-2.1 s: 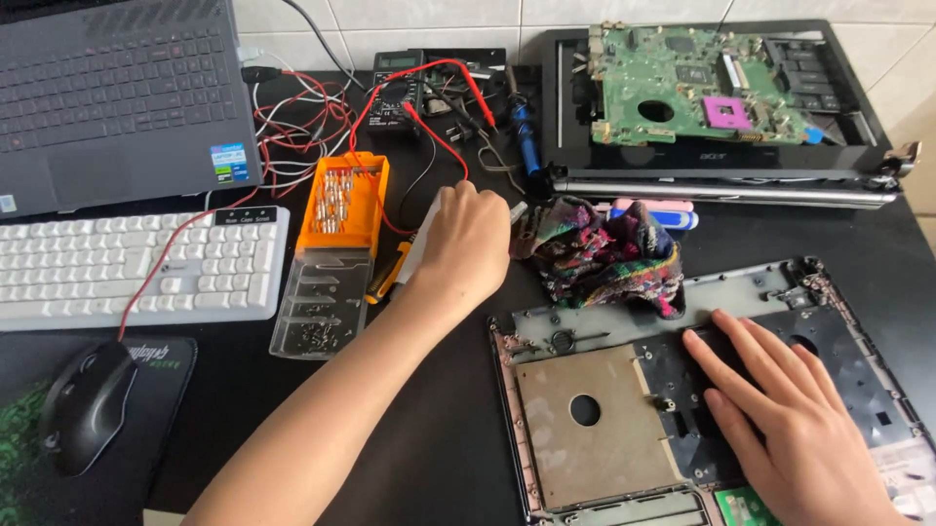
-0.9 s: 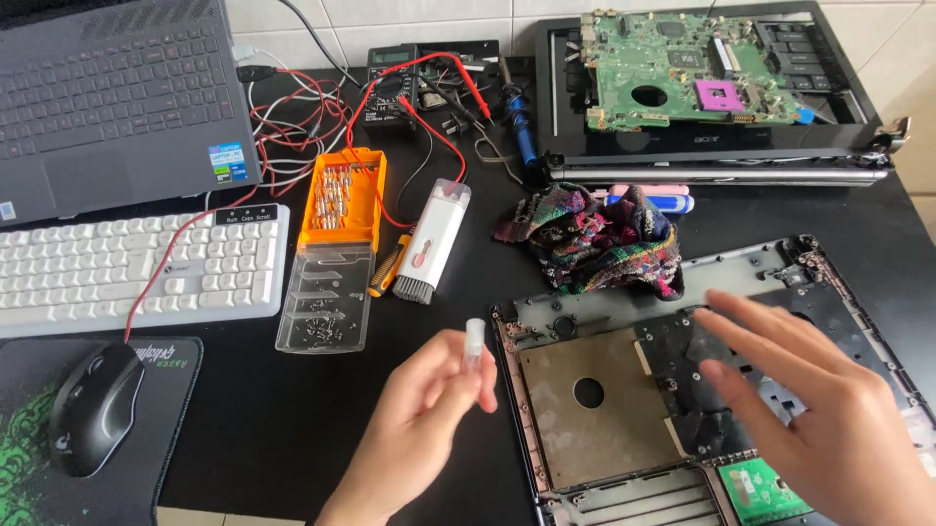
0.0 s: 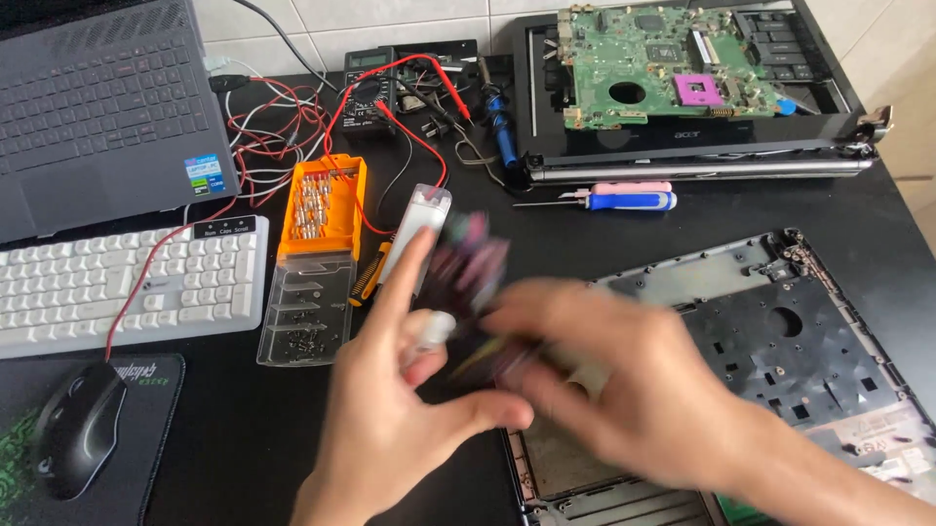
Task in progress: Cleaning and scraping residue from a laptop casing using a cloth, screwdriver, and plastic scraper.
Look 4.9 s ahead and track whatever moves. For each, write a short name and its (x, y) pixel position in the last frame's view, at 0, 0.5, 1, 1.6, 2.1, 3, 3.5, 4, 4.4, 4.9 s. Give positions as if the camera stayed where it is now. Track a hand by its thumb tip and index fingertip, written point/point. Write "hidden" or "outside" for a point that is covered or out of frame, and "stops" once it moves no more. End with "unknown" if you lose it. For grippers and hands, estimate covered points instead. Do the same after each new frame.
small clear spray bottle: (427, 336) (400, 397) (463, 380) (411, 414) (429, 439) (457, 430) (452, 437) hidden hidden hidden
multicolored woven cloth: (471, 307) (444, 401) (475, 365) (450, 354) stops
laptop casing with metal plate: (717, 397) (703, 404) (767, 396) (661, 377) stops
left hand: (526, 394)/(435, 234) (452, 475)/(431, 352) (515, 438)/(492, 338) (415, 424)/(448, 410) (419, 419)/(463, 385) (463, 436)/(477, 401) (443, 433)/(469, 417) (481, 458)/(498, 442) (485, 467)/(497, 457) (478, 448)/(489, 433)
right hand: (545, 338)/(522, 308) (589, 342)/(587, 269) (638, 297)/(639, 297) (574, 282)/(578, 261) (692, 403)/(685, 355) (663, 444)/(644, 414) (624, 465)/(606, 419) (603, 456)/(591, 405) stops

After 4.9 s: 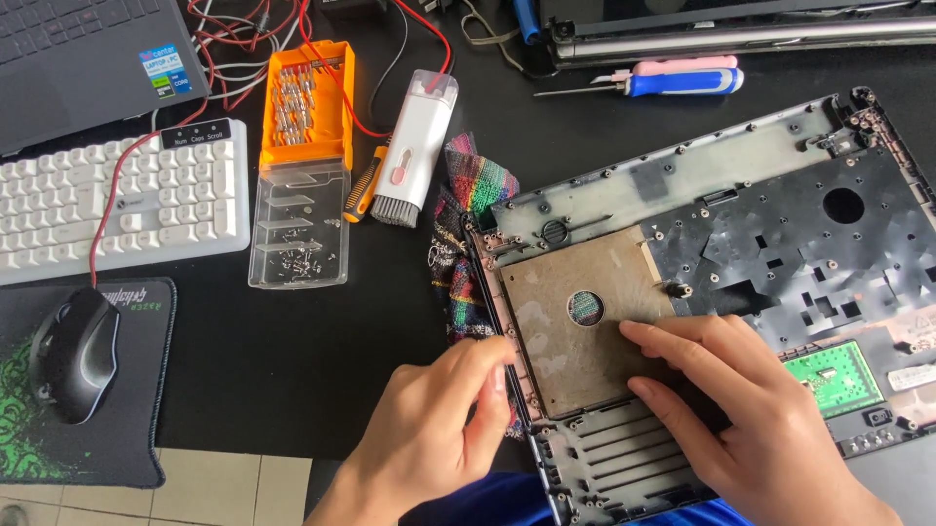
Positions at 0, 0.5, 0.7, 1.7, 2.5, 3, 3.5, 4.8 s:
small clear spray bottle: hidden hidden hidden hidden hidden hidden (472, 271) (612, 367)
left hand: (497, 380)/(510, 363) (495, 363)/(510, 342) (496, 358)/(506, 336) (484, 324)/(496, 302) (474, 295)/(482, 273) (472, 285)/(480, 268) (472, 274)/(480, 249) (585, 302)/(525, 218)
right hand: (642, 384)/(629, 328) (641, 384)/(628, 328) (641, 382)/(628, 326) (642, 384)/(630, 328) (641, 383)/(629, 329) (644, 385)/(632, 331) (644, 384)/(633, 331) (654, 371)/(580, 333)

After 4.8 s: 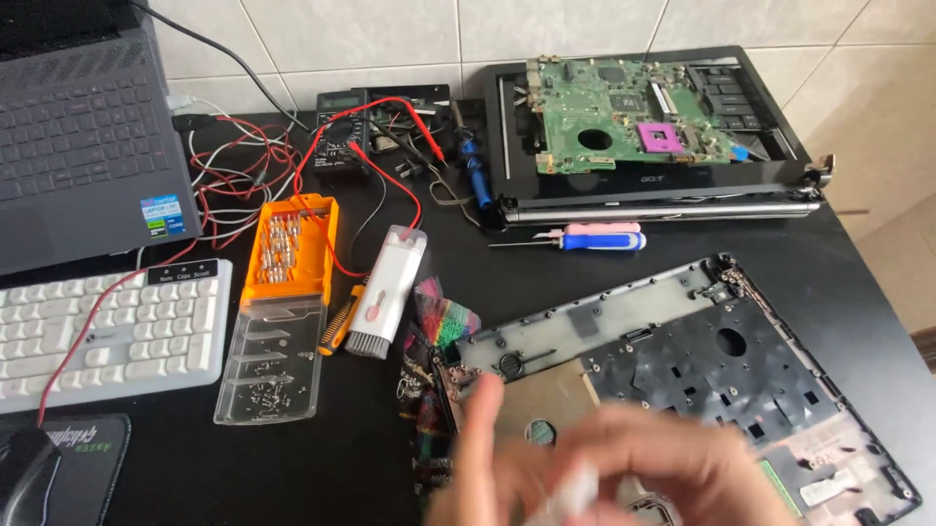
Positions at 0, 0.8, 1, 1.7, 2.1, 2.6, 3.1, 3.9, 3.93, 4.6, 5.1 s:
small clear spray bottle: (563, 500) (509, 261) stops
multicolored woven cloth: (431, 383) (431, 383) (431, 383) (447, 408) (457, 421) (337, 484) outside stops
laptop casing with metal plate: (651, 416) (651, 416) (653, 419) (696, 467) (730, 470) (708, 448) (688, 437) (673, 425) stops
white cleaning brush with clear cap: (386, 291) (386, 291) (386, 291) (386, 291) (386, 291) (386, 291) (386, 291) (434, 292) (435, 286) (440, 372) (477, 410)
left hand: (537, 436)/(483, 358) (451, 456)/(431, 402) (474, 473)/(435, 406) (448, 453)/(448, 397) (432, 436)/(441, 402) (270, 486)/(309, 487) (290, 451)/(336, 375) (426, 346)/(401, 338) (426, 348)/(412, 330) (481, 407)/(467, 360) (495, 442)/(481, 423)
right hand: (583, 513)/(531, 475) (517, 286)/(525, 252) (531, 318)/(530, 300) (607, 325)/(583, 323) (627, 315)/(607, 320) (609, 318)/(593, 328) (591, 311)/(579, 310) (598, 417)/(572, 371) (597, 414)/(573, 365) (575, 447)/(556, 372) (567, 449)/(548, 363)

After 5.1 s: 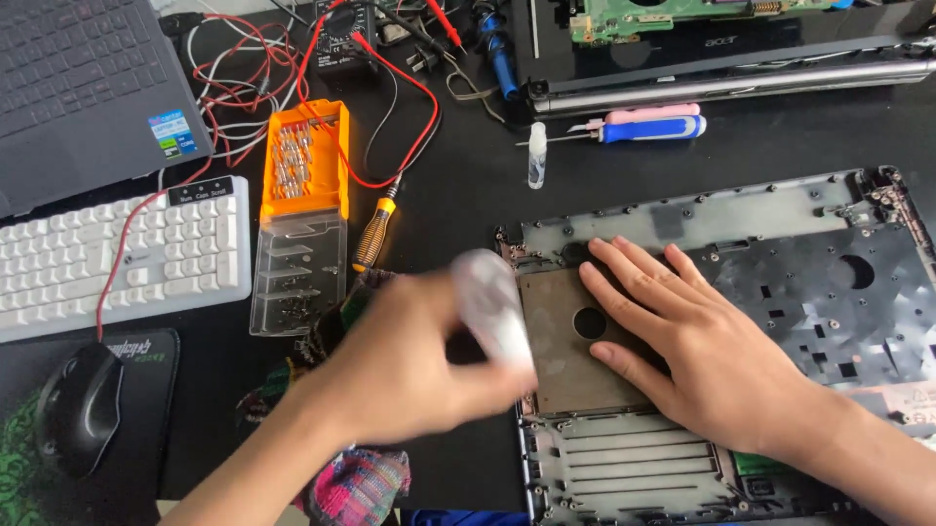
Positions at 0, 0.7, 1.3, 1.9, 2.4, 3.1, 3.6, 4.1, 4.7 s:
white cleaning brush with clear cap: (494, 314) (492, 325) (503, 345) (512, 364) (512, 372) (513, 341) (505, 324) (499, 300) (488, 277)
left hand: (516, 348)/(501, 329) (528, 385)/(506, 349) (532, 419)/(511, 399) (531, 379)/(521, 349) (532, 416)/(513, 386) (521, 342)/(510, 311) (515, 336)/(505, 319) (517, 316)/(515, 289) (524, 329)/(509, 308)
right hand: (599, 358)/(579, 268) (598, 356)/(579, 269) (599, 356)/(580, 268) (594, 426)/(607, 242) (586, 442)/(598, 249) (585, 446)/(596, 257) (584, 442)/(596, 254) (587, 439)/(601, 249) (584, 442)/(595, 256)

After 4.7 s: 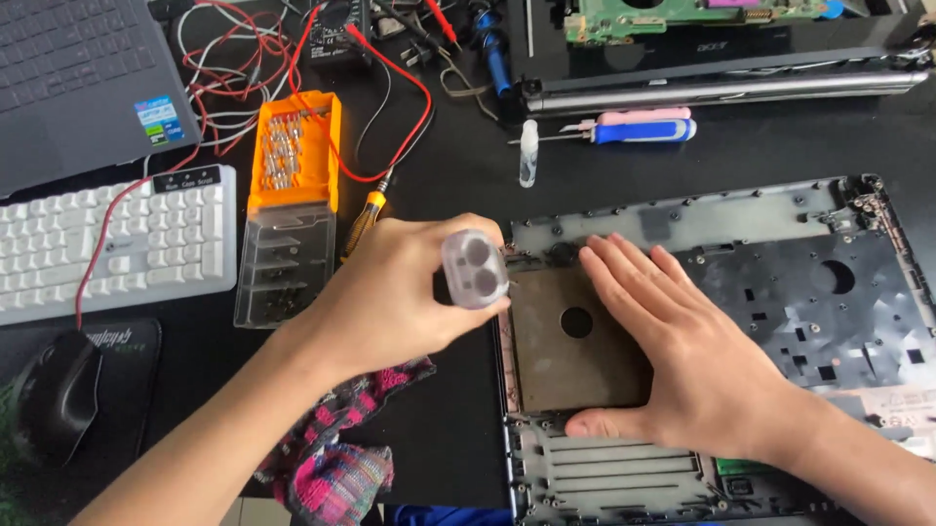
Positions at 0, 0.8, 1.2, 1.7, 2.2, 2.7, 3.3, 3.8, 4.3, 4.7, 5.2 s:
white cleaning brush with clear cap: (475, 272) (500, 363) (468, 294) (471, 295) (470, 298) (483, 312) (490, 342) (498, 350) (474, 282) (483, 322) (486, 362)
left hand: (511, 324)/(496, 303) (514, 378)/(508, 352) (512, 344)/(493, 313) (503, 329)/(482, 307) (502, 325)/(493, 292) (496, 320)/(485, 300) (511, 413)/(503, 384) (508, 426)/(498, 390) (495, 365)/(493, 345) (497, 345)/(475, 333) (476, 370)/(492, 363)

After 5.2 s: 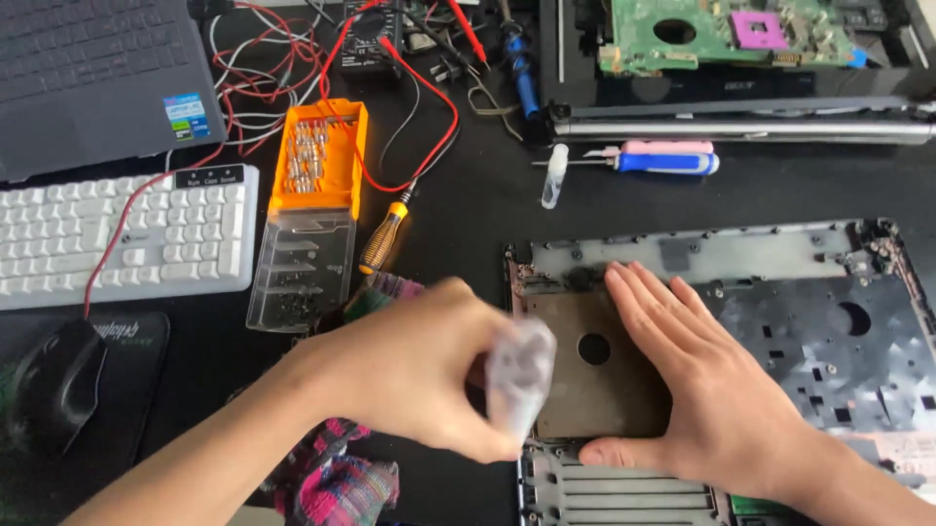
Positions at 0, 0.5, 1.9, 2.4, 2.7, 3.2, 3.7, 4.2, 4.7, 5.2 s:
white cleaning brush with clear cap: (518, 377) (528, 386) (495, 372) (502, 345) (523, 392) (525, 393) (523, 369) (500, 362) (522, 375) (527, 350)
left hand: (508, 384)/(524, 378) (524, 417)/(518, 395) (525, 435)/(523, 405) (529, 392)/(504, 378) (520, 387)/(508, 368) (527, 409)/(522, 381) (524, 404)/(526, 371) (516, 383)/(508, 352) (537, 399)/(522, 375) (528, 376)/(526, 348)

